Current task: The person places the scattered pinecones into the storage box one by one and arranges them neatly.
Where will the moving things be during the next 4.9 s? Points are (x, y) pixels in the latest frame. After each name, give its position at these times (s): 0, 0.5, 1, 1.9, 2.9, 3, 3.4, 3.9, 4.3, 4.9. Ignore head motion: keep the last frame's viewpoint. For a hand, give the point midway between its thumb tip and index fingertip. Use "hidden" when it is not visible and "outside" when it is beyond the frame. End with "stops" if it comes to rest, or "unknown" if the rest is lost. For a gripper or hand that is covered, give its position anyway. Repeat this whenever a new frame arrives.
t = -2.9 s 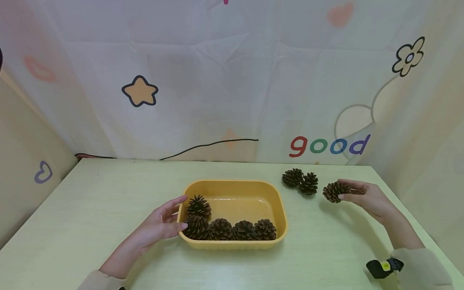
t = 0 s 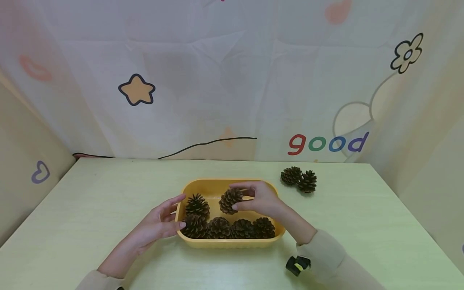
brown pinecone: (231, 201) (223, 204) (222, 205) stops
right hand: (234, 192) (226, 195) (225, 196) (221, 199) (224, 196) (226, 194) (243, 185) (264, 178) (281, 175) (303, 168)

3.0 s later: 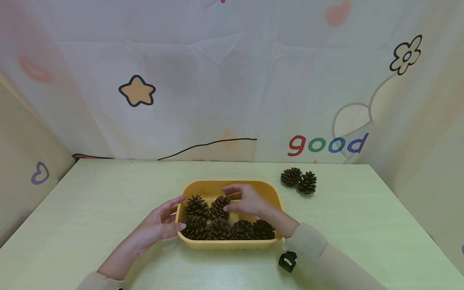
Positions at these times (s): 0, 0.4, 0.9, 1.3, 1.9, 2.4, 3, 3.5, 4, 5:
right hand: (226, 195) (243, 186) (264, 179) (281, 176) (303, 169) (313, 167) (310, 171) (304, 173) stops

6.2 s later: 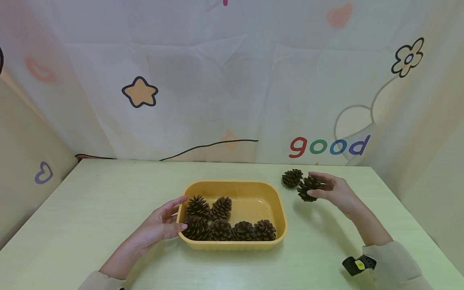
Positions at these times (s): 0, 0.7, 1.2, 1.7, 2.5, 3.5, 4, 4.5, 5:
dark brown pinecone: (310, 188) (293, 191) (281, 193) (266, 195) (249, 202) (244, 208) stops
right hand: (305, 179) (291, 181) (278, 184) (264, 186) (248, 193) (242, 200) (240, 201) (240, 201) (245, 195)

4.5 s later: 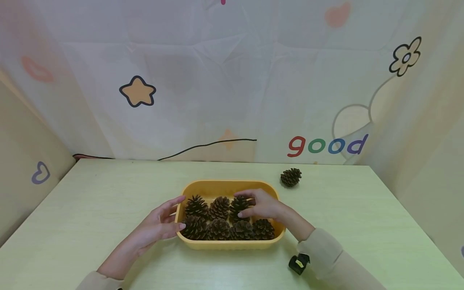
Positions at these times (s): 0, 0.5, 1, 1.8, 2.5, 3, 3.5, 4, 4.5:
right hand: (238, 201) (243, 194) (260, 185) (290, 173) (297, 168) (291, 170) stops

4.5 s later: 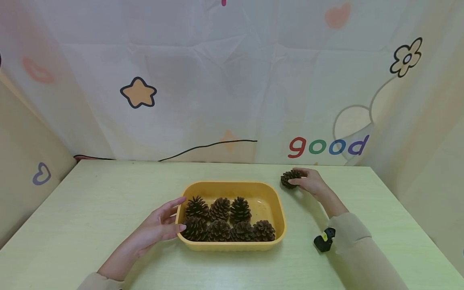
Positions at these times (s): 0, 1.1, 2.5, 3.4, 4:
brown pinecone: (291, 180) (291, 181) (278, 191) (268, 201) (263, 206)
right hand: (289, 173) (291, 173) (278, 183) (268, 192) (262, 198)

